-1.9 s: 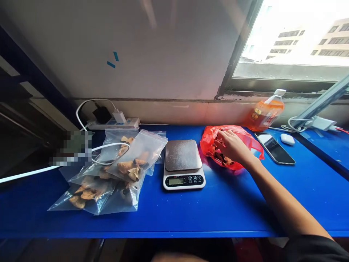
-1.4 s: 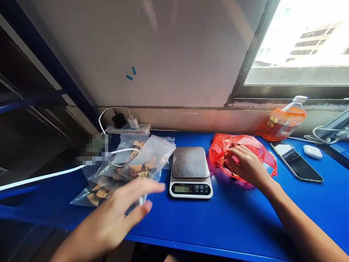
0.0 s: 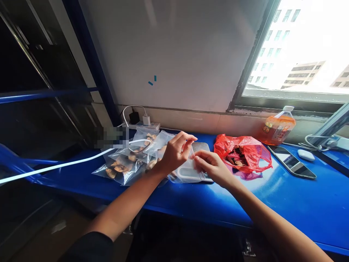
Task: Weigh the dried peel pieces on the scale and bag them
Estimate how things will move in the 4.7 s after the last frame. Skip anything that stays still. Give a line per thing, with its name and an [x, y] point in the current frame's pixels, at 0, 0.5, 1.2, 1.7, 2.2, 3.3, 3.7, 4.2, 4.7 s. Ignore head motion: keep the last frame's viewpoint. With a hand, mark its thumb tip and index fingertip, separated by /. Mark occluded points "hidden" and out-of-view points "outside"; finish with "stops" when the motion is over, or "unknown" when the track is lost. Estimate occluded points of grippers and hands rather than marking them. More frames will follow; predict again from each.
clear zip bag: [183, 167] [185, 167] [184, 176] [186, 178] [188, 180] [315, 161] [279, 165] [246, 135] [261, 94]
left hand: [193, 142]/[197, 142] [195, 144]/[198, 142] [198, 155]/[200, 156] [195, 152]/[196, 154] [194, 153]/[194, 153] [230, 152]/[231, 145] [228, 142]/[226, 145] [211, 146]/[212, 142] [197, 141]/[199, 140]
right hand: [194, 158]/[192, 162] [193, 158]/[195, 164] [198, 156]/[203, 163] [199, 155]/[201, 159] [198, 161]/[206, 167] [306, 180]/[308, 177] [288, 177]/[288, 167] [251, 128]/[252, 129] [306, 84]/[292, 88]

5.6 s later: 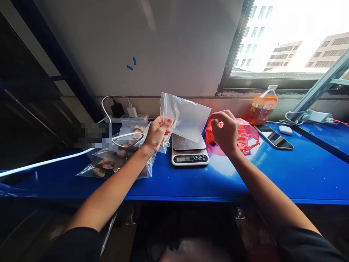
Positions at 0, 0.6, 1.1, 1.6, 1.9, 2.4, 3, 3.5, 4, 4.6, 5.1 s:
clear zip bag: [184, 117] [193, 128] [187, 136] [185, 134] [188, 147] [193, 148] [206, 171] [208, 175] [198, 168] [193, 160] [211, 177]
left hand: [174, 120]/[171, 122] [183, 126]/[180, 128] [179, 122]/[175, 119] [174, 117]/[173, 119] [181, 124]/[177, 129] [177, 128]/[178, 134] [186, 143]/[181, 150] [186, 144]/[177, 151] [180, 138]/[171, 148] [175, 132]/[168, 143] [198, 143]/[199, 147]
right hand: [217, 120]/[209, 120] [212, 127]/[207, 120] [205, 140]/[203, 139] [204, 140]/[199, 139] [201, 129]/[201, 131] [205, 122]/[206, 125] [191, 142]/[185, 139] [190, 142]/[186, 138] [195, 138]/[196, 130] [219, 123]/[216, 117] unknown

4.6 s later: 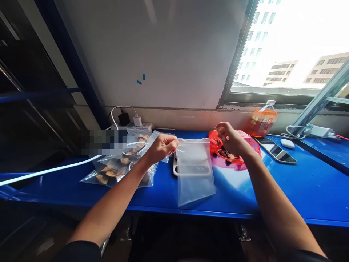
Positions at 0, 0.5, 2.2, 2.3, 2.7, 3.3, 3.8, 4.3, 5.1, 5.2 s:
red plastic bag: [233, 149] [233, 149] [231, 118] [229, 118] [231, 121] [231, 132] stops
clear zip bag: [195, 171] [213, 190] [236, 183] stops
clear zip bag: [156, 140] [156, 140] [156, 140] [156, 140] [156, 140] [156, 140] [165, 150] [169, 152] [185, 166] [184, 166]
left hand: [178, 142]/[171, 153] [200, 154]/[201, 158] [217, 82]/[219, 91] [217, 82]/[218, 91] [224, 105]/[219, 102] [184, 127]/[180, 124] [169, 141]/[168, 139] [172, 133]/[174, 135] [200, 152]/[198, 155] [201, 153]/[198, 156]

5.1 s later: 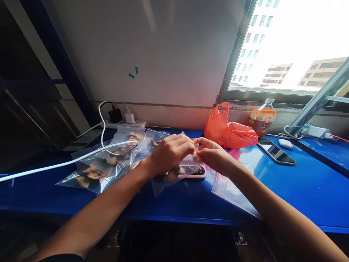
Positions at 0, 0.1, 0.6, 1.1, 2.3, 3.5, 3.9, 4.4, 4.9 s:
clear zip bag: [172, 169] [171, 170] [179, 165] [172, 168] [234, 115] hidden [240, 117] [244, 105] hidden
left hand: [194, 152]/[192, 156] [195, 153]/[193, 156] [193, 153]/[193, 156] [185, 146]/[186, 146] [172, 122]/[171, 110] [181, 134]/[184, 129] [181, 138]/[185, 134] [183, 143]/[187, 138] [189, 144]/[193, 140]
right hand: [197, 155]/[193, 144] [197, 154]/[194, 144] [200, 152]/[201, 145] [192, 152]/[200, 159] [227, 140]/[228, 136] unknown

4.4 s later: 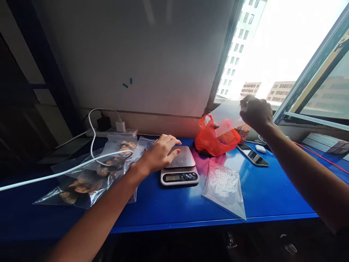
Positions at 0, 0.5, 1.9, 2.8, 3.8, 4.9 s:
clear zip bag: [228, 118] hidden [193, 169] [209, 191] [193, 159] [188, 176]
left hand: [179, 151]/[182, 147] [186, 152]/[188, 148] [178, 147]/[176, 156] [186, 160]/[180, 167] [169, 141]/[169, 150] [190, 155]/[188, 154]

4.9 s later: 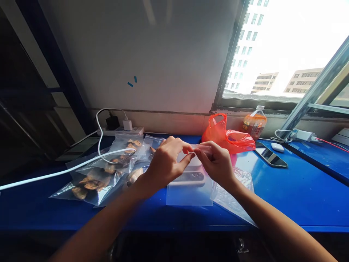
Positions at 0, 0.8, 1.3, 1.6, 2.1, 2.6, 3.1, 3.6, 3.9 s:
clear zip bag: [190, 178] [187, 180] [185, 181] [186, 181] [187, 184] [235, 182] [238, 190] stops
clear zip bag: [152, 146] [152, 146] [152, 146] [152, 146] [152, 146] [156, 150] [156, 151] [154, 145] [166, 145]
left hand: [194, 154]/[192, 153] [193, 156]/[191, 158] [197, 157]/[192, 159] [198, 157]/[193, 157] [195, 151]/[191, 155] [157, 142]/[154, 135] [157, 150]/[149, 135] [150, 136]/[150, 126] [150, 134]/[159, 121]
right hand: [196, 150]/[197, 152] [194, 154]/[196, 157] [195, 156]/[204, 164] [195, 156]/[203, 164] [195, 150]/[201, 158] [237, 160]/[238, 159] [218, 163]/[218, 162] [222, 166]/[223, 169] [203, 155]/[199, 146]

